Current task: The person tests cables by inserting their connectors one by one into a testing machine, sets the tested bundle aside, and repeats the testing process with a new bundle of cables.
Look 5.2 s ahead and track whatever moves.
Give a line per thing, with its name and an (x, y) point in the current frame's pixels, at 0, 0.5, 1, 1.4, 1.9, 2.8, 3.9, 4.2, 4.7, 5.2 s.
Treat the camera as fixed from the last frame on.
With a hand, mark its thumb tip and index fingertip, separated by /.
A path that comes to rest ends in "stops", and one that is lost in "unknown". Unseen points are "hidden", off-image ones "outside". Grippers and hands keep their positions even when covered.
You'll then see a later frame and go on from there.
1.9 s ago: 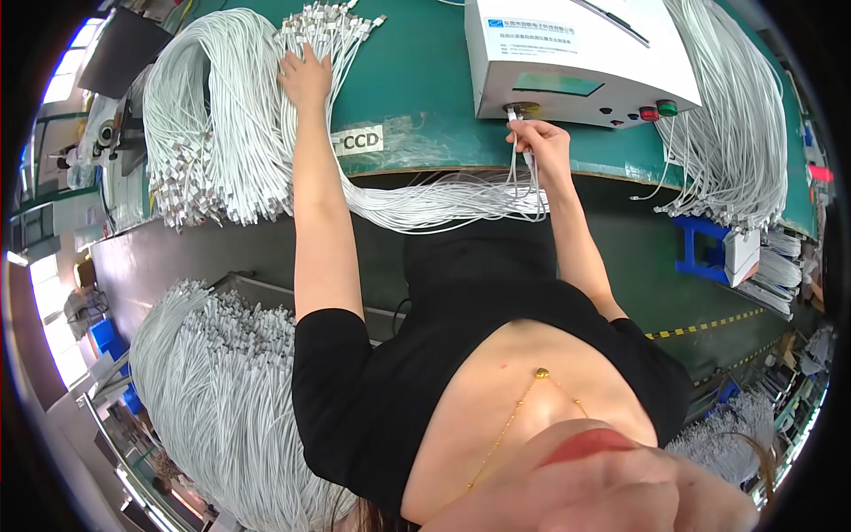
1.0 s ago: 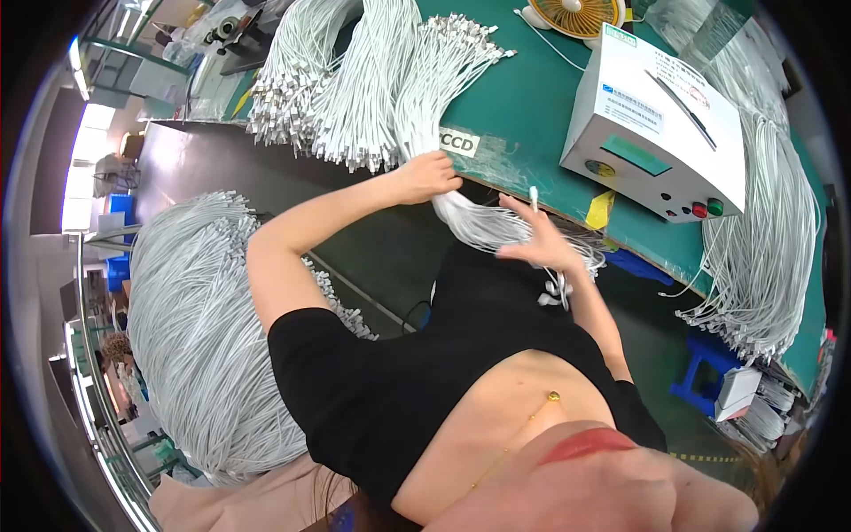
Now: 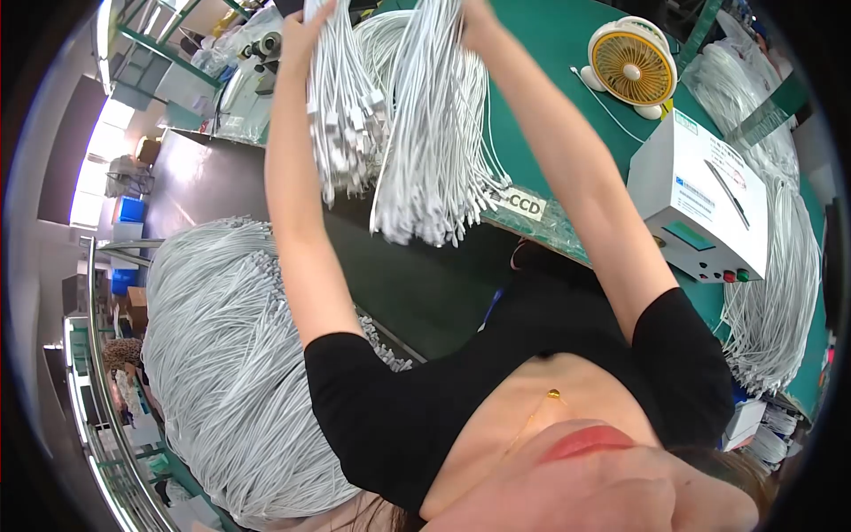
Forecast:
bundle of white cables: (423, 66) (448, 84) (446, 114) stops
bundle of white cables: (785, 253) (785, 253) (803, 251) (818, 301) hidden (789, 316) (521, 234) (511, 260) (521, 255) (512, 245)
left hand: (334, 7)/(326, 19) (467, 48)/(442, 42) (475, 137)/(460, 93) (474, 128)/(463, 95) (745, 394)/(784, 351) (696, 234)/(739, 210) (646, 315)/(621, 310) (603, 368)/(602, 348) (584, 225)/(585, 236) (577, 176)/(567, 147)
right hand: outside/(421, 11) (428, 198)/(437, 168) (809, 201)/(812, 206) unknown

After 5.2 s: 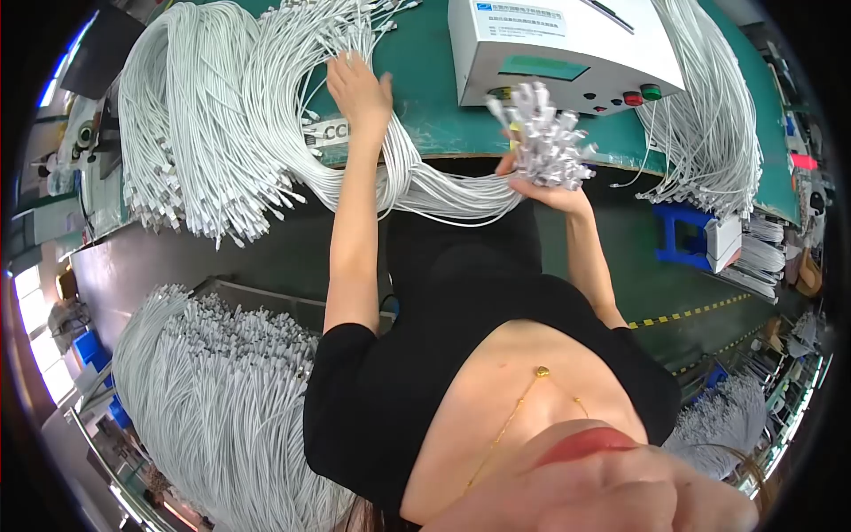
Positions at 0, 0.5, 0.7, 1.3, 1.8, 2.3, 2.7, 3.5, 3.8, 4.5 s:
left hand: (378, 71)/(342, 50) (469, 147)/(461, 101) (465, 134)/(458, 120) (454, 101)/(451, 92) (450, 99)/(444, 91) (471, 122)/(465, 112) (457, 112)/(452, 99) (458, 125)/(454, 104) (452, 106)/(451, 104) (468, 129)/(465, 108)
right hand: (512, 185)/(504, 144) (448, 121)/(449, 83) (475, 128)/(475, 106) (499, 108)/(491, 111) (498, 100)/(494, 109) (504, 107)/(500, 114) (501, 99)/(499, 108) (493, 110)/(487, 115) (499, 101)/(493, 109) (491, 112)/(486, 114)

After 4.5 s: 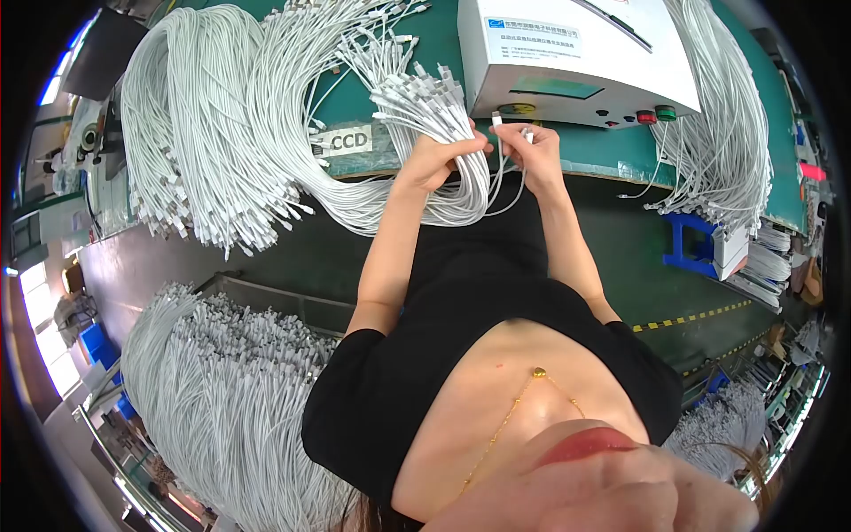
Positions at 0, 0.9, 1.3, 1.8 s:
left hand: (478, 147)/(475, 124) (495, 149)/(485, 128) (473, 146)/(464, 127) (476, 142)/(468, 126)
right hand: (501, 130)/(496, 131) (489, 132)/(485, 130) (508, 114)/(503, 119) (485, 138)/(480, 141)

